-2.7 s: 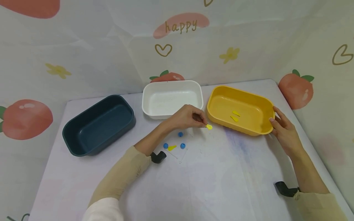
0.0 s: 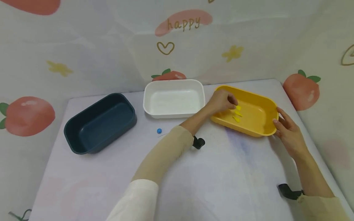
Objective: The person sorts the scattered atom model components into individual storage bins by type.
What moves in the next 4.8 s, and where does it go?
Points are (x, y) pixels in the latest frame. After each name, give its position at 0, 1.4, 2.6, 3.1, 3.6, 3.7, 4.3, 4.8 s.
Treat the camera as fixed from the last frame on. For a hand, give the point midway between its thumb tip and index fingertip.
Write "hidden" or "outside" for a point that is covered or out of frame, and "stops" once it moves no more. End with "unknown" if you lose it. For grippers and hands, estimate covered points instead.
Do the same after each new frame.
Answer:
yellow teardrop-shaped model piece: (238, 107) (234, 115) stops
left hand: (236, 107) (231, 113) (234, 105) (221, 106) (204, 110) (202, 112) (188, 122) (179, 134)

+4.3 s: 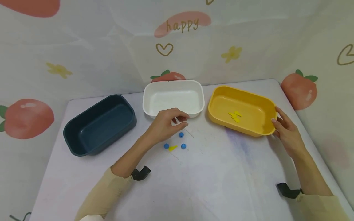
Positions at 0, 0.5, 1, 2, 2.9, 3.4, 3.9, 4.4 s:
yellow teardrop-shaped model piece: (173, 148) (173, 148) (173, 147) (172, 146) (175, 137) (181, 130) (190, 126) (201, 118)
left hand: (187, 122) (179, 135) (176, 145) (174, 149) (177, 140) (182, 132) (190, 128) (200, 120)

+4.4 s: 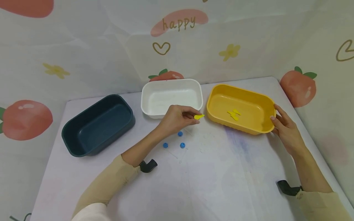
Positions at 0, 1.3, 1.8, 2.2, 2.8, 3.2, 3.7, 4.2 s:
yellow teardrop-shaped model piece: (199, 117) (219, 105) (226, 107) (228, 104) (232, 107) (235, 114) (233, 117) (233, 118)
left hand: (199, 119) (218, 107) (226, 108) (229, 105) (232, 108) (235, 115) (233, 118) (232, 117)

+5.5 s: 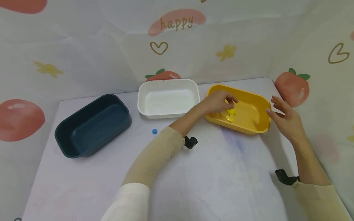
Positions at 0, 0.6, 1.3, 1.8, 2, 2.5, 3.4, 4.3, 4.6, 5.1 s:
left hand: (234, 105) (219, 101) (182, 96) (158, 95) (153, 97) (143, 100) (140, 104) stops
right hand: (270, 102) (255, 101) (230, 114) (211, 121) (204, 124) (193, 129) (189, 132) (186, 131) stops

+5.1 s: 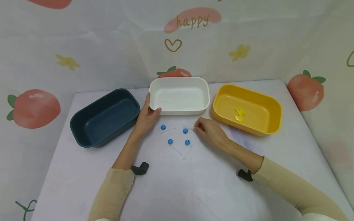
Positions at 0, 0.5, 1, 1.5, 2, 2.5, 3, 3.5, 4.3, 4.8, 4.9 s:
thin white connector stick: (190, 128) (187, 122) (188, 114) (187, 104) (183, 100) (181, 96) (177, 94) (176, 95) (177, 97) stops
right hand: (194, 129) (190, 125) (191, 114) (189, 104) (185, 99) (182, 94) (178, 92) (176, 92) (178, 96) (178, 94) (178, 93)

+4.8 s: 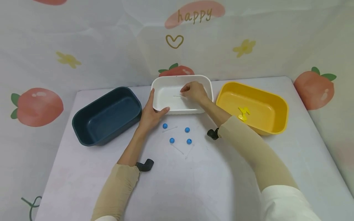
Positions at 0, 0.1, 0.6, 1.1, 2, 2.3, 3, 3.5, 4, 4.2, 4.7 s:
right hand: (180, 92) (180, 92) (181, 92) (185, 103) (194, 138) (195, 144) (194, 148) (193, 153) stops

